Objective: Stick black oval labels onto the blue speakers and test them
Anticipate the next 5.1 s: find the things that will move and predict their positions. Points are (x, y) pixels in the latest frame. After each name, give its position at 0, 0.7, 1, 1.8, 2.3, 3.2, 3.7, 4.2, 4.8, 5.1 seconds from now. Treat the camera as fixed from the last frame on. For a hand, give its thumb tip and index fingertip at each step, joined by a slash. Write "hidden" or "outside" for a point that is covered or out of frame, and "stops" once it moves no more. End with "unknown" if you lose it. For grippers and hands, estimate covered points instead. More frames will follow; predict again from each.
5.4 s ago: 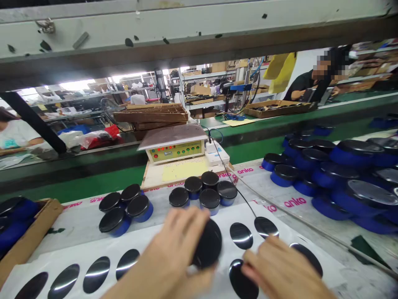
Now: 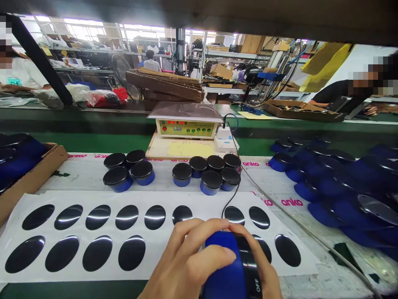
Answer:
blue speaker with black top: (229, 266) (188, 261) (198, 202) (189, 186) stops
blue speaker with black top: (211, 183) (211, 183) (211, 183) (177, 167) (177, 168) (213, 185) (195, 194) (88, 177) (92, 179) (92, 179)
blue speaker with black top: (215, 164) (215, 164) (215, 164) (215, 164) (215, 164) (215, 164) (215, 164) (215, 164) (220, 156) (214, 168)
black test cable: hidden hidden (246, 187) (232, 152) (236, 156) (241, 185) (240, 165) (244, 178) (240, 136) (243, 141)
left hand: outside/(229, 255) (183, 267)/(193, 235) (199, 220)/(199, 187) (184, 178)/(182, 158) (183, 176)/(180, 154) (219, 209)/(217, 168) (200, 209)/(203, 174) (99, 171)/(88, 161) (210, 175)/(203, 145) (220, 185)/(221, 149)

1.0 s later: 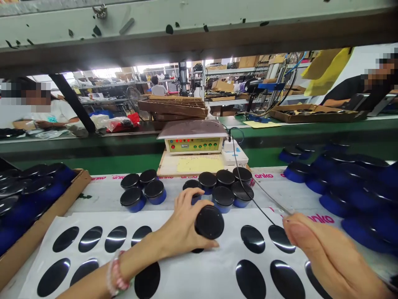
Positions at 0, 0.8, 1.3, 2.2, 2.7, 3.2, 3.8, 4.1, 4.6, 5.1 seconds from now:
blue speaker with black top: (210, 223) (199, 206) stops
blue speaker with black top: (223, 199) (187, 186) (187, 187) (223, 205) (206, 215) (108, 201) (112, 203) stops
blue speaker with black top: (225, 179) (225, 179) (225, 179) (225, 179) (225, 179) (225, 179) (227, 173) (222, 187) (166, 182) (104, 188)
black test cable: (258, 206) (240, 167) (245, 172) (252, 204) (247, 183) (255, 194) (245, 152) (247, 159) (242, 170) (259, 196)
left hand: (213, 244)/(210, 206) (194, 197)/(191, 176) (193, 195)/(189, 172) (232, 230)/(226, 186) (213, 230)/(211, 194) (117, 194)/(108, 185) (220, 193)/(210, 163) (230, 204)/(227, 168) (166, 188)/(156, 161) (127, 185)/(122, 172)
right hand: (290, 219)/(298, 250) (197, 186)/(199, 180) (202, 186)/(203, 181) (235, 216)/(225, 194) (203, 206)/(204, 194) (258, 163)/(269, 168) (229, 176)/(227, 161) (224, 182)/(222, 177) (229, 174)/(232, 163) (246, 176)/(251, 168)

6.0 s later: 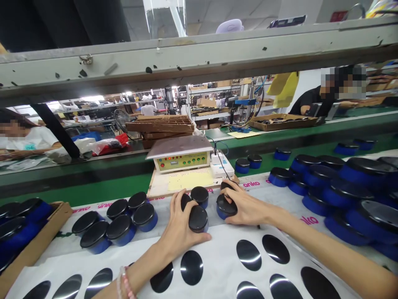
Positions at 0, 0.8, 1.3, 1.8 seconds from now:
black test cable: (227, 176) (257, 192) (251, 190) (247, 205)
left hand: (206, 235)/(198, 205) (260, 160)/(257, 152) (267, 168)/(266, 157) (303, 224)/(338, 213)
right hand: (226, 221)/(224, 204) (257, 229)/(264, 232) (242, 226)/(255, 230) (230, 225)/(243, 229)

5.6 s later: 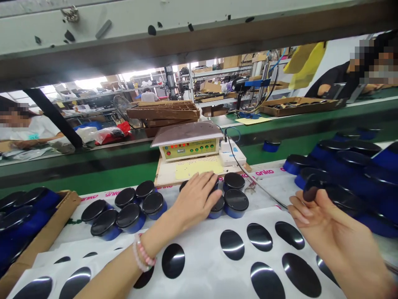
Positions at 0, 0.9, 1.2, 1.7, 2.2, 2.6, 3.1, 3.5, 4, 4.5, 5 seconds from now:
blue speaker with black top: (215, 204) (218, 201) (206, 241) (203, 249) (200, 261) (197, 262) (197, 262) (198, 259) (191, 255) (145, 207) (117, 177)
blue speaker with black top: (236, 203) (236, 203) (236, 203) (236, 203) (236, 203) (236, 203) (236, 203) (236, 203) (236, 203) (236, 203) (248, 200)
black oval label: (313, 190) (321, 195) (244, 245) (201, 239) (196, 258) (196, 259) (193, 258) (198, 256) (192, 253) (144, 204) (115, 174)
left hand: (221, 196)/(218, 178) (221, 217)/(215, 190) (205, 262)/(209, 232) (194, 265)/(210, 241) outside/(211, 236) (219, 296)/(211, 238) (220, 296)/(212, 242) (219, 291)/(212, 242) (207, 272)/(200, 220) (150, 160)/(146, 155) (225, 222)/(224, 194)
right hand: (314, 191)/(315, 198) (320, 194)/(316, 198) (258, 218)/(247, 218) (225, 225)/(217, 225) (219, 240)/(220, 250) (219, 242)/(223, 256) (217, 244)/(224, 260) (218, 244)/(225, 247) (230, 225)/(228, 240) (247, 219)/(240, 193) (247, 207)/(241, 192)

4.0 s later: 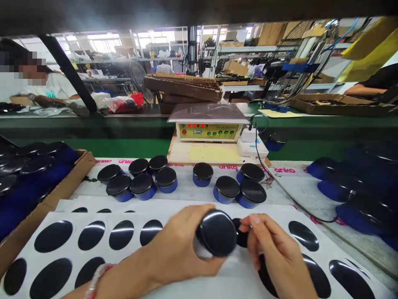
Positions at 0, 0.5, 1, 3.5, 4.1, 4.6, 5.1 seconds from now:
blue speaker with black top: (216, 234) (160, 176) (125, 139) stops
blue speaker with black top: (252, 194) (252, 194) (268, 192) (226, 245) stops
black oval label: (218, 233) (159, 172) (123, 135) stops
black oval label: hidden hidden hidden (272, 257) (230, 242) stops
left hand: (220, 250)/(220, 202) (165, 135)/(161, 129) (237, 208)/(242, 182) (234, 284)/(228, 220) (233, 279)/(228, 222) (233, 279)/(228, 222) (234, 275)/(230, 222)
right hand: (251, 213)/(243, 226) (266, 210)/(261, 184) (268, 199)/(264, 183) (287, 253)/(297, 263) (245, 229)/(250, 246) (242, 231)/(248, 248) (238, 231)/(247, 249)

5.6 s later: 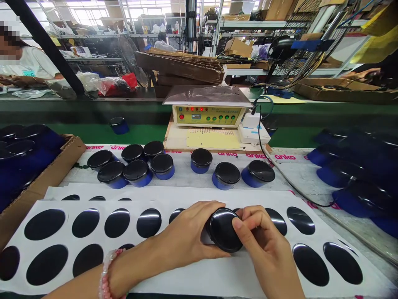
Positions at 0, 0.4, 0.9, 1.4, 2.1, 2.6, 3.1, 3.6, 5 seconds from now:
blue speaker with black top: (259, 174) (259, 174) (259, 174) (259, 174) (254, 169) (268, 180) (235, 146) (183, 156) (215, 219)
blue speaker with black top: (223, 230) (224, 230) (235, 231) (187, 176) (128, 107) stops
blue speaker with black top: (226, 175) (226, 175) (226, 175) (226, 175) (210, 168) (208, 169) (229, 174) (227, 173) (227, 170)
black oval label: (226, 229) (230, 229) (251, 237) (185, 165) (125, 99) stops
left hand: (232, 259)/(228, 209) (229, 256)/(229, 201) (219, 236)/(243, 220) unknown
right hand: (236, 218)/(244, 234) (237, 221)/(245, 235) (296, 203)/(293, 209) (228, 192)/(227, 165) (249, 175)/(242, 162) (274, 178)/(260, 166) (241, 140)/(228, 133) (193, 150)/(190, 142) unknown

